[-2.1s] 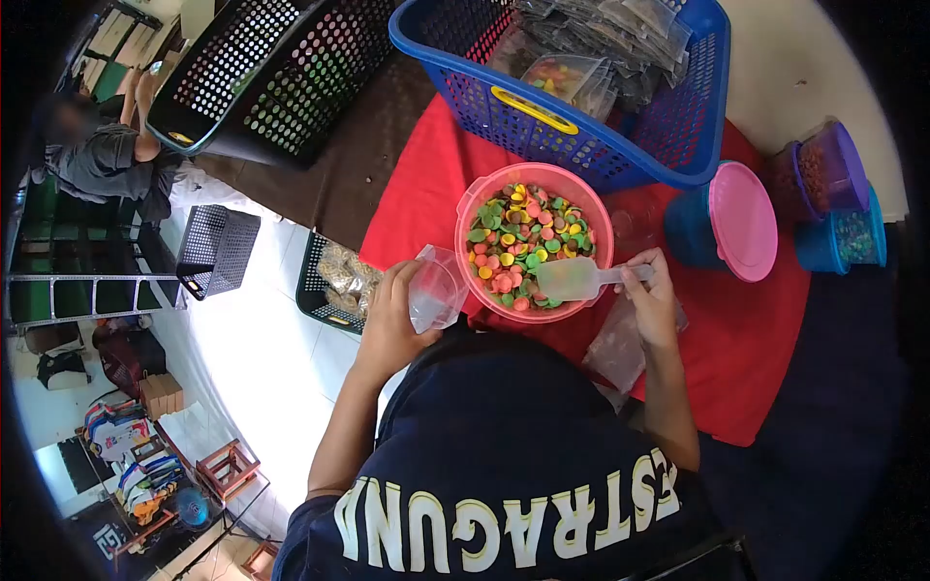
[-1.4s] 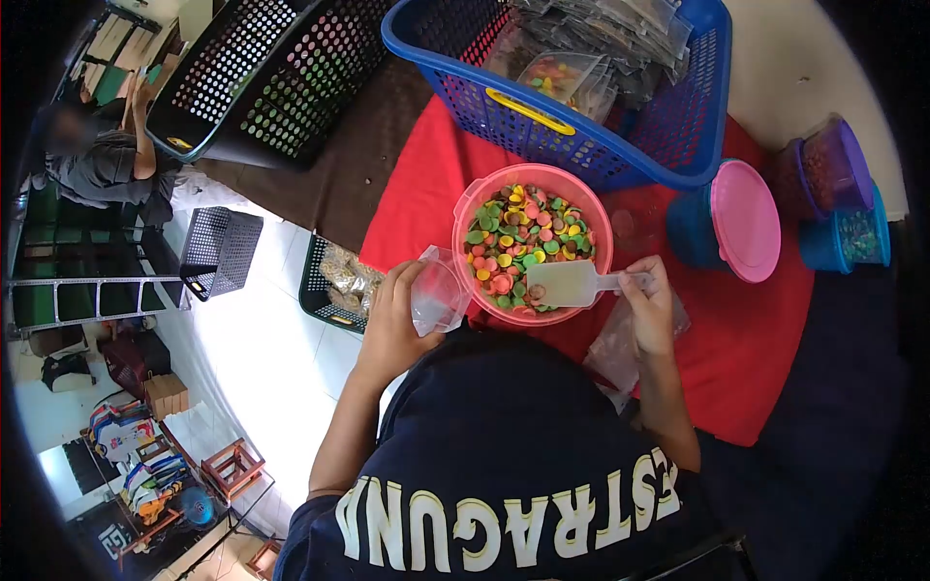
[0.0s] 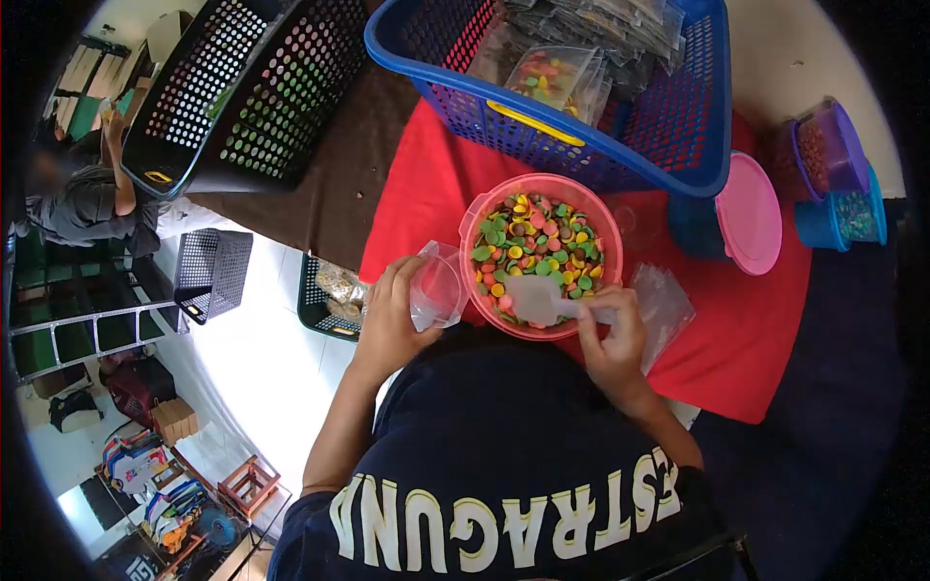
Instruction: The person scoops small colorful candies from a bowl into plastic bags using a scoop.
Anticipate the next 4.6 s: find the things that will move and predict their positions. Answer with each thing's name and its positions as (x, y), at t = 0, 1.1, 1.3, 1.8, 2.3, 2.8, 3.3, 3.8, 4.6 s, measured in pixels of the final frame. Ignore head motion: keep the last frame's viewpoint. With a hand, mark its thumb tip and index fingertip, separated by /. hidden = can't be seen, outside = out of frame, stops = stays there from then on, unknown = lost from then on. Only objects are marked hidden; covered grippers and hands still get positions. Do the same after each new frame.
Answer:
translucent plastic scoop: (546, 302) (538, 300) (541, 300) (545, 290) (562, 265) (605, 256) (596, 255) (592, 260) (553, 254)
right hand: (576, 309)/(585, 303) (561, 318)/(568, 310) (578, 302)/(587, 295) (596, 285)/(604, 282) (608, 289)/(619, 284) (624, 273)/(631, 267) (631, 269)/(639, 266) (638, 269)/(644, 266) (589, 264)/(596, 261)

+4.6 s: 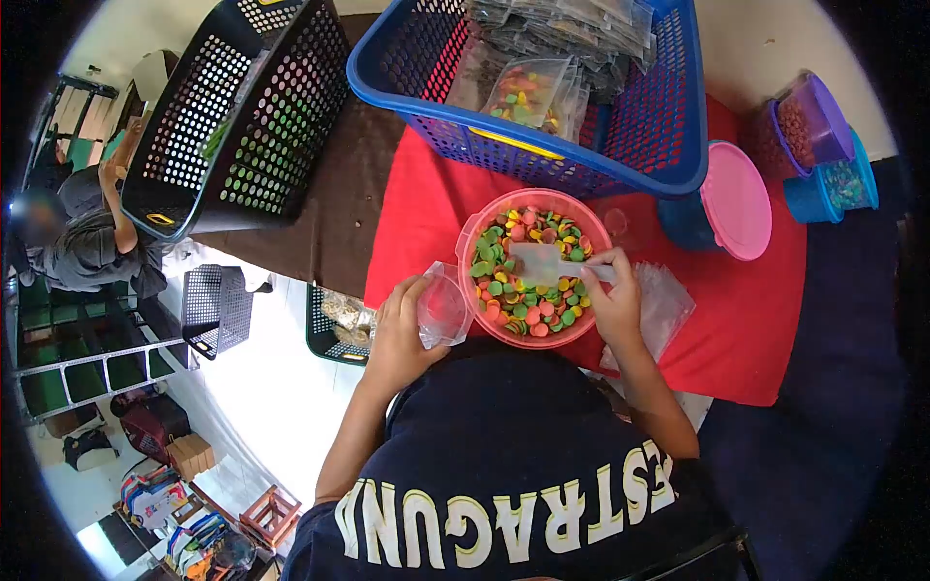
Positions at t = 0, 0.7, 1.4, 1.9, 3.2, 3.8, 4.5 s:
translucent plastic scoop: (546, 264) (487, 288) (534, 274) (535, 288) (562, 271) (565, 261) (538, 298)
small clear plastic bag: (443, 306) (444, 303) (443, 261) (437, 260) stops
left hand: (444, 343)/(427, 277) (447, 338)/(431, 268) (440, 296)/(437, 225) (430, 293)/(436, 227) (422, 292)/(431, 228) stops
right hand: (582, 270)/(588, 267) (535, 299)/(545, 289) (557, 298)/(568, 290) (571, 312)/(580, 310) (585, 307)/(594, 297) (570, 295)/(580, 284) (560, 336)/(567, 323)

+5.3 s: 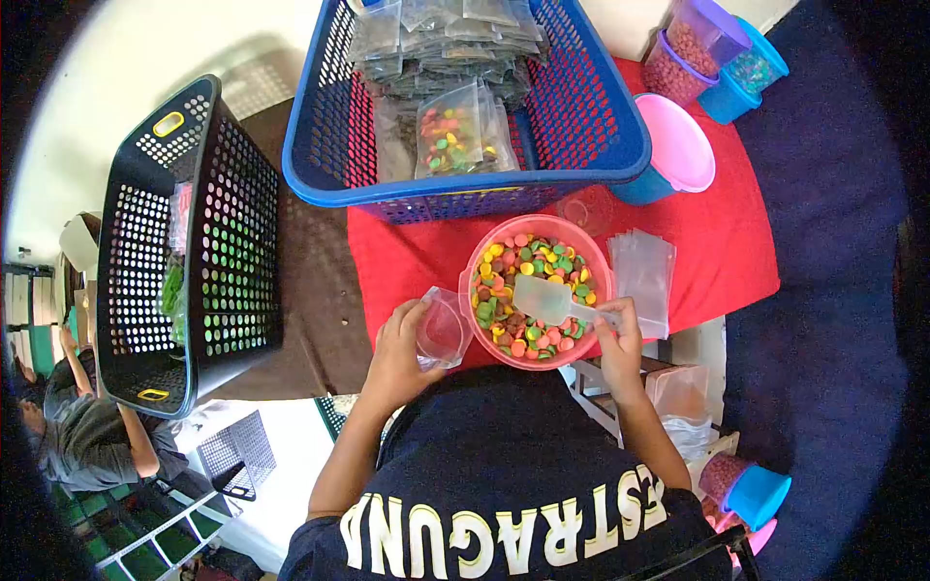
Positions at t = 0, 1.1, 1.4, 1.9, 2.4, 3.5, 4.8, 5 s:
translucent plastic scoop: (551, 302) (529, 331) (542, 317) (547, 303) (551, 283) (588, 286) (558, 271) (578, 249)
small clear plastic bag: (442, 330) (458, 318) (457, 317) (462, 318) (459, 316) (468, 314) (482, 324) (482, 324)
left hand: (445, 363)/(426, 300) (461, 353)/(446, 284) (457, 354)/(440, 285) (469, 352)/(448, 286) (465, 351)/(443, 286) (476, 346)/(445, 288) (499, 349)/(458, 305) unknown
right hand: (595, 318)/(596, 310) (568, 349)/(572, 340) (589, 331)/(594, 323) (589, 342)/(601, 330) (573, 312)/(575, 301) (639, 297)/(625, 288) (594, 276)/(585, 268) (610, 264)/(603, 255)

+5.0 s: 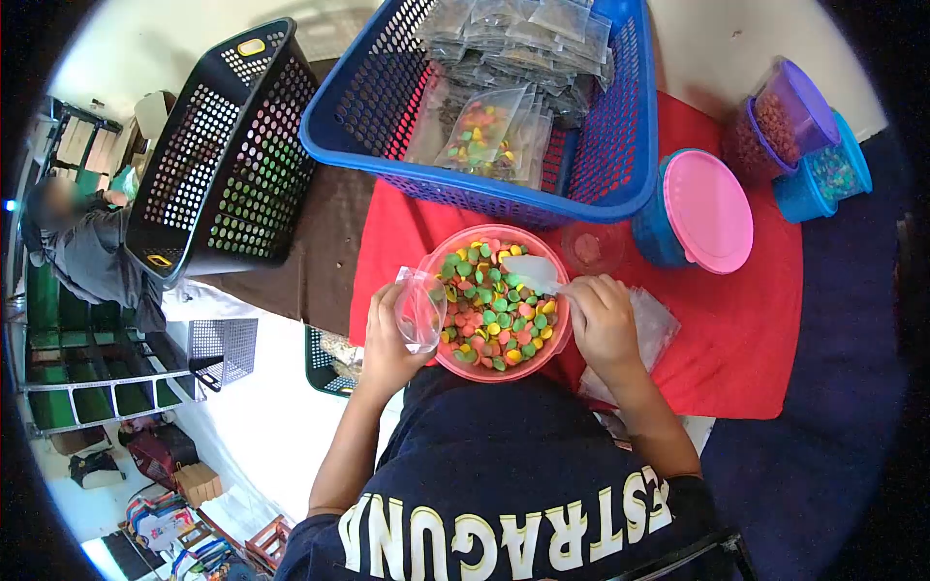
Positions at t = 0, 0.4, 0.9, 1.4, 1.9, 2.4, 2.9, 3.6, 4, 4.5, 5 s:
translucent plastic scoop: (538, 276) (495, 329) (504, 280) (519, 337) (473, 279) (513, 330) (463, 321) (527, 294) (526, 311) (496, 313) (499, 311)
right hand: (567, 304)/(562, 292) (535, 369)/(522, 358) (548, 319)/(534, 303) (559, 371)/(545, 359) (510, 314)/(498, 299) (553, 362)/(540, 346) (501, 354)/(488, 345) (568, 309)/(569, 299) (570, 320)/(573, 312) (531, 322)/(534, 316) (536, 320)/(538, 314)

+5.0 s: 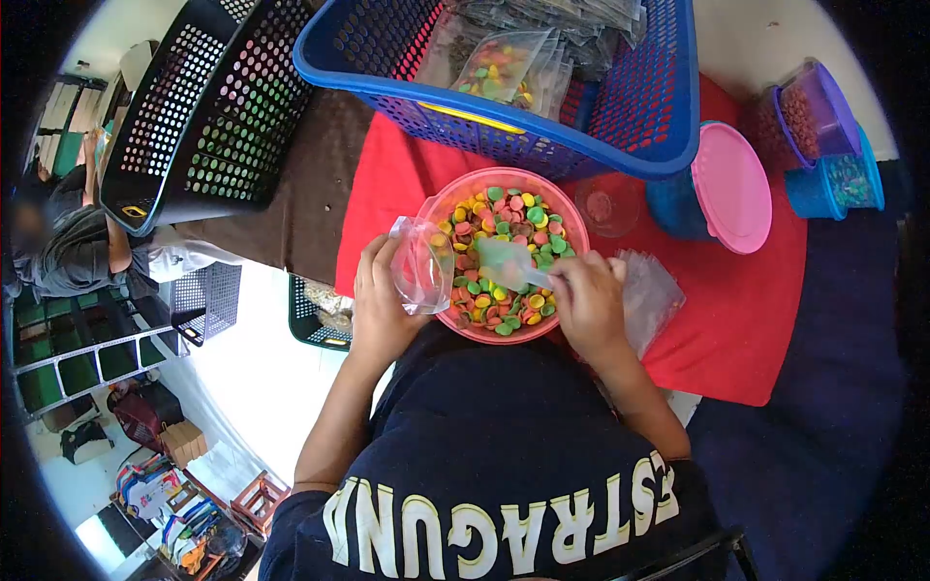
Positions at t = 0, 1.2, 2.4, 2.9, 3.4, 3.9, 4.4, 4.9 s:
translucent plastic scoop: (511, 266) (500, 260) (509, 304) (499, 307) (512, 286) (491, 297) (498, 283) (476, 290)
small clear plastic bag: (420, 266) (419, 275) (382, 302) (398, 325) (397, 321) (405, 329) (401, 324) (398, 312)
left hand: (435, 301)/(397, 238) (434, 301)/(395, 242) (394, 335)/(369, 265) (393, 363)/(388, 296) (392, 359)/(385, 293) (396, 369)/(394, 299) (396, 362)/(389, 293) (394, 352)/(385, 283)
right hand: (552, 278)/(556, 272) (558, 279)/(559, 269) (555, 314)/(559, 305) (548, 318)/(554, 310) (556, 316)/(563, 303) (539, 305)/(542, 298) (550, 296)/(552, 289) (534, 292)/(536, 285)

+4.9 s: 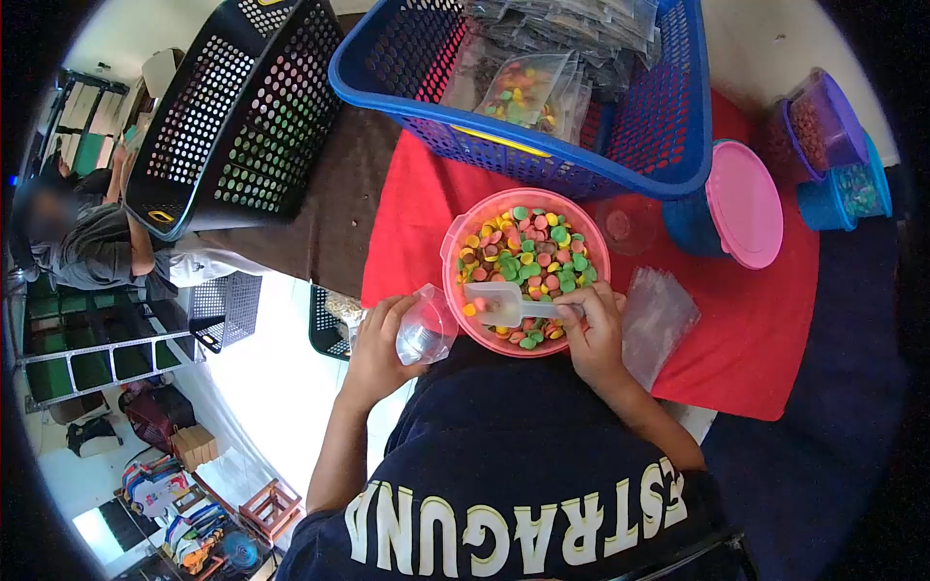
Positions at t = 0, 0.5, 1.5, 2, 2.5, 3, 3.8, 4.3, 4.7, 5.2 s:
translucent plastic scoop: (503, 305) (554, 277) (546, 244) (518, 254) (509, 266) (599, 249) (566, 259) (555, 252) (587, 243) (548, 251)
small clear plastic bag: (426, 325) (411, 309) (434, 299) (431, 292) stops
left hand: (421, 363)/(414, 297) (417, 347)/(394, 283) (442, 336)/(417, 270) (438, 330)/(414, 263) (442, 329)/(415, 263) stops
right hand: (557, 308)/(559, 300) (603, 282)/(606, 280) (593, 261)/(596, 254) (571, 255)/(570, 249) (583, 262)/(583, 256) (636, 265)/(639, 258) (601, 281)/(604, 274) (600, 275)/(602, 266) (618, 281)/(620, 270) (586, 283)/(589, 274)

